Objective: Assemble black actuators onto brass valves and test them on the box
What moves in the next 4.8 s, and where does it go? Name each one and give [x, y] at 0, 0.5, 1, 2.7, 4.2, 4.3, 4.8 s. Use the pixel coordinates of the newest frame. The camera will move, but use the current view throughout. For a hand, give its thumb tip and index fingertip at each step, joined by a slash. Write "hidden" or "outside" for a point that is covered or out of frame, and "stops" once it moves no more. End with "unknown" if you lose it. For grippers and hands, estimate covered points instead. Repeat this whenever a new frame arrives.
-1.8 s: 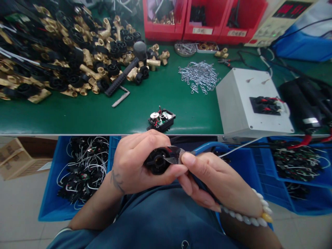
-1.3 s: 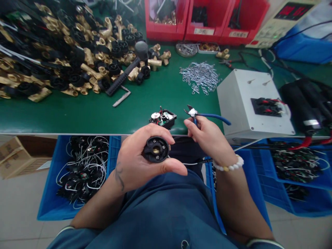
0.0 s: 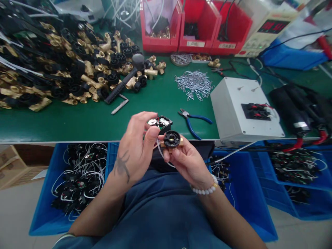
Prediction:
brass valve with black collar: [172, 140] [175, 149] [171, 155] [184, 150] [170, 138] stops
black actuator with circuit board: [160, 124] [155, 117] [161, 122] [176, 127] [162, 124] stops
left hand: [161, 128]/[160, 118] [164, 126]/[156, 111] [150, 125]/[159, 99] [184, 157]/[172, 123] [171, 143]/[160, 118] stops
right hand: [170, 151]/[164, 139] [179, 155]/[172, 139] [179, 152]/[168, 142] [204, 110]/[180, 114] [187, 95]/[184, 89] [186, 93]/[186, 88] [188, 93]/[189, 89]

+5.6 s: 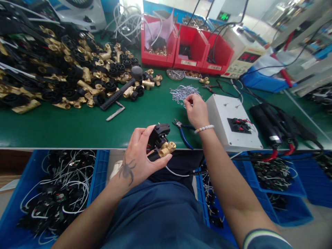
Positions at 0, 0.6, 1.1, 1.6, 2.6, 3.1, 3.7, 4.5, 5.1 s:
blue-handled cutting pliers: [183, 129] [183, 129] hidden hidden [184, 130] [243, 95] [181, 141] [184, 136] [245, 110]
silver retaining clip: [185, 104] [185, 107] [166, 134] [165, 138] [164, 136] [164, 134] [164, 136] stops
left hand: [166, 153]/[157, 127] [166, 152]/[157, 128] [167, 153]/[159, 127] [168, 154]/[160, 127] [167, 150]/[159, 124] [166, 151]/[159, 124] [167, 152]/[163, 126] stops
right hand: [186, 103]/[183, 103] [185, 104]/[181, 103] [169, 129]/[167, 130] [167, 133]/[163, 136] [180, 140]/[187, 127] [210, 122]/[210, 111] [192, 136]/[187, 130] [195, 135]/[190, 132] [206, 122]/[205, 120]

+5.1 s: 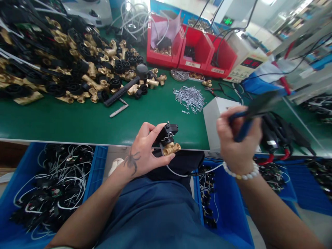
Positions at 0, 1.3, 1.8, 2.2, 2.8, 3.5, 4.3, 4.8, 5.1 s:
blue-handled cutting pliers: [249, 114] [173, 145] [245, 104] [262, 123] [212, 130] [203, 132] [253, 122] [184, 140] [185, 142]
left hand: [170, 152]/[168, 126] [172, 154]/[173, 129] [170, 151]/[165, 137] [171, 152]/[164, 141] [172, 151]/[164, 142] [172, 151]/[164, 142] stops
right hand: [211, 124]/[210, 121] [176, 137]/[168, 137] [209, 121]/[209, 118] [215, 128]/[212, 124] [209, 130]/[204, 126] [206, 133]/[200, 129] [212, 128]/[207, 122] [201, 138]/[192, 135] [203, 138]/[194, 135]

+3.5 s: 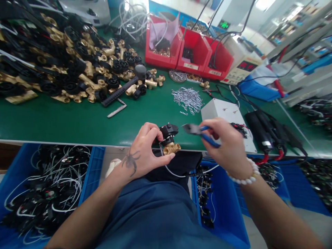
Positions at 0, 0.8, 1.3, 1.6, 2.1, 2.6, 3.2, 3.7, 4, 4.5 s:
blue-handled cutting pliers: [201, 132] [250, 122] [182, 140] [183, 141] [209, 130] [200, 134] [196, 126] hidden hidden hidden
brass valve with black collar: [171, 147] [172, 146] [172, 147] [172, 146] [173, 147] [173, 146] [172, 144] [183, 154] [187, 155] [182, 158]
black actuator with circuit board: [168, 132] [168, 131] [168, 131] [168, 130] [168, 132] [169, 131] [166, 130] [178, 132] [183, 131] [176, 134]
silver retaining clip: [169, 138] [169, 137] [169, 138] [170, 138] [170, 139] [171, 138] [168, 137] [179, 143] [183, 143] hidden
left hand: [171, 151]/[162, 142] [171, 152]/[161, 144] [171, 152]/[161, 144] [171, 152]/[160, 144] [171, 152]/[160, 144] [172, 151]/[161, 144] [170, 148]/[161, 140] [182, 156]/[177, 145] [177, 144]/[179, 145] [176, 132]/[173, 125]
right hand: [204, 133]/[198, 129] [210, 128]/[205, 122] [199, 138]/[190, 135] [201, 138]/[192, 135] [207, 132]/[200, 128] [202, 135]/[194, 132] [187, 134]/[188, 128] [183, 141]/[180, 117] [190, 140]/[184, 120] [190, 132]/[186, 118]

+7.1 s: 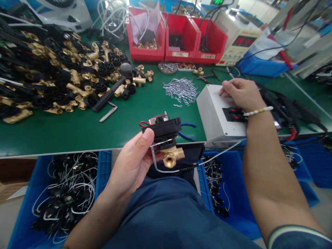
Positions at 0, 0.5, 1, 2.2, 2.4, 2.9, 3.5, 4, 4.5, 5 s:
brass valve with black collar: [171, 154] [172, 154] [172, 153] [157, 158] [155, 159] [142, 171] [139, 168] stops
black actuator with circuit board: [162, 129] [164, 128] [163, 127] [160, 128] [156, 131] [137, 142] [130, 139] stops
left hand: [153, 126]/[164, 128] [152, 124]/[164, 125] [151, 124]/[164, 124] [143, 131]/[167, 131] [141, 133]/[166, 134] [146, 129]/[159, 137] [134, 129]/[152, 132] [133, 131]/[152, 131] [126, 139]/[149, 130] [132, 130]/[151, 133]
right hand: [222, 84]/[222, 92] [222, 84]/[221, 92] [222, 84]/[221, 93] [221, 82]/[219, 91] [221, 84]/[219, 91] [218, 87]/[219, 91] [214, 86]/[218, 90] [216, 90]/[217, 90] stops

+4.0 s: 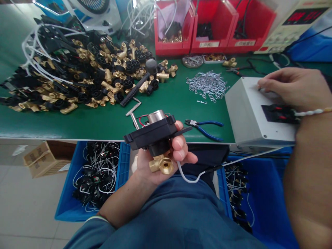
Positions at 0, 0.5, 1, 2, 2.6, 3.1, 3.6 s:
brass valve with black collar: [162, 163] [163, 162] [163, 163] [193, 158] hidden hidden [193, 151]
black actuator with circuit board: [154, 132] [154, 131] [154, 132] [196, 129] [205, 140] [203, 139] [186, 125]
left hand: [157, 126]/[178, 127] [150, 133]/[176, 126] [157, 125]/[178, 128] [179, 125]/[187, 115] [212, 160]/[188, 116] [212, 154]/[183, 120] [177, 118]/[184, 119]
right hand: [254, 84]/[255, 83] [251, 81]/[256, 84] [250, 84]/[255, 85] [258, 82]/[256, 84] [257, 82]/[256, 84] [257, 82]/[257, 84] [291, 65]/[293, 58]

